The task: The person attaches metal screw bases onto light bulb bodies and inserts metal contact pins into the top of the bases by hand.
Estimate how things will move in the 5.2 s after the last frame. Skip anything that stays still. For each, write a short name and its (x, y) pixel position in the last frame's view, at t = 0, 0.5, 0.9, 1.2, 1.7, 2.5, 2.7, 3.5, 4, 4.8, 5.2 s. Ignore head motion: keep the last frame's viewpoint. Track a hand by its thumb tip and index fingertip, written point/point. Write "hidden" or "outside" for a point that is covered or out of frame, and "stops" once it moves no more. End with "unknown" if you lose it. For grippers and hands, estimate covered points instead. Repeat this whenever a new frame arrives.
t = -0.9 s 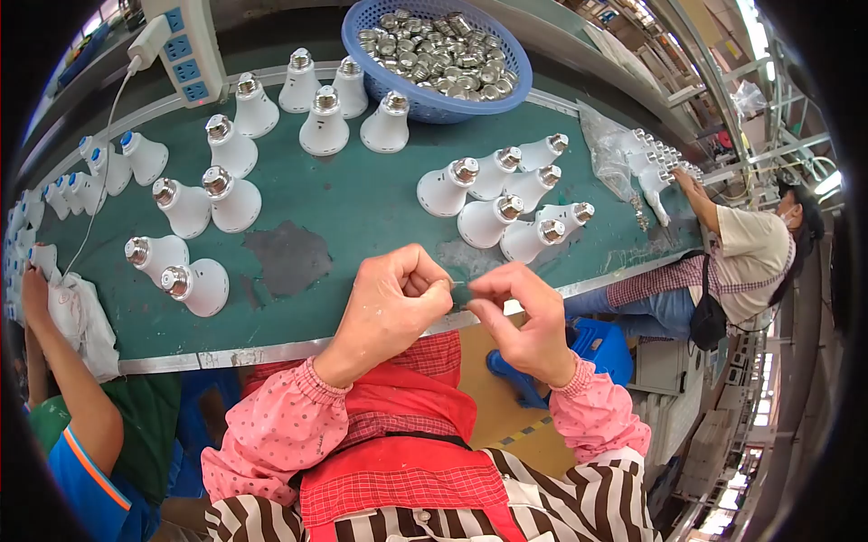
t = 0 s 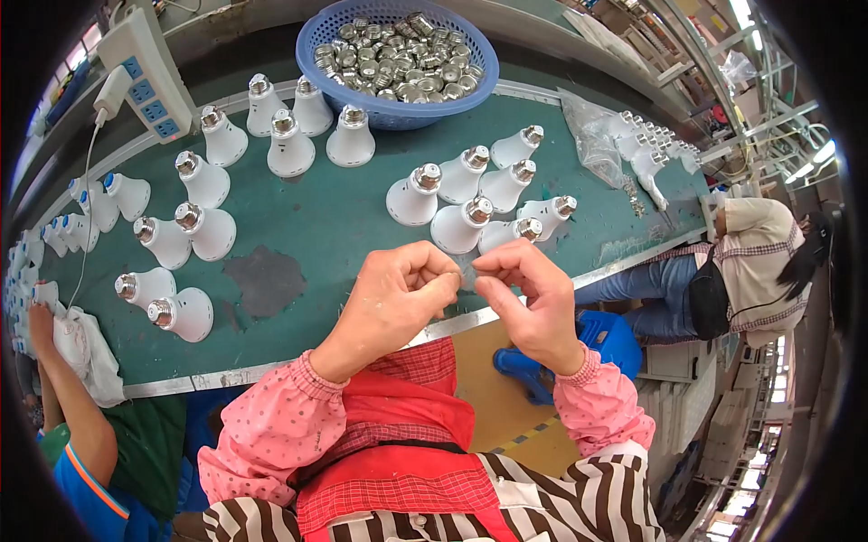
thin metal wire pin: (468, 275) (474, 277) (478, 268) (484, 210) (489, 144) (483, 148) (481, 148) (480, 151) hidden hidden hidden
left hand: (456, 280)/(455, 283) (469, 283)/(470, 288) (475, 276)/(472, 281) (427, 180)/(429, 178) (462, 161)/(480, 149) (469, 180)/(480, 159) (471, 180)/(482, 159) (467, 179)/(478, 161) (463, 177)/(483, 157) (399, 171)/(405, 158) (389, 183)/(395, 173)
right hand: (480, 285)/(483, 271) (483, 283)/(489, 277) (491, 275)/(493, 270) (528, 201)/(530, 201) (495, 150)/(500, 146) (493, 152)/(492, 144) (491, 151)/(494, 148) (483, 147)/(487, 150) (493, 211)/(497, 210) (419, 288)/(418, 284) (424, 282)/(424, 277)

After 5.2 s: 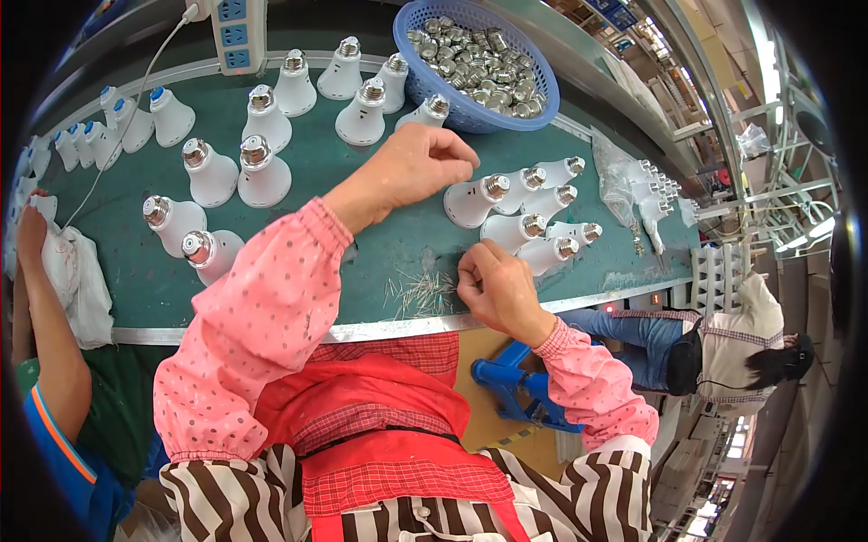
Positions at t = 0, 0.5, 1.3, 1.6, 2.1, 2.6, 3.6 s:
thin metal wire pin: (460, 278) (489, 266) (485, 265) (503, 281) (510, 276) (522, 280) (521, 281)
left hand: (471, 176)/(472, 169) (473, 268)/(474, 261) (470, 267)/(469, 268) (489, 286)/(484, 290) (501, 282)/(493, 283) (515, 285)/(511, 292) (511, 290)/(508, 290)
right hand: (468, 273)/(471, 269) (499, 275)/(506, 271) (505, 314)/(510, 308) (509, 291)/(516, 280) (518, 286)/(527, 272) (528, 288)/(528, 278) (529, 288)/(537, 285)

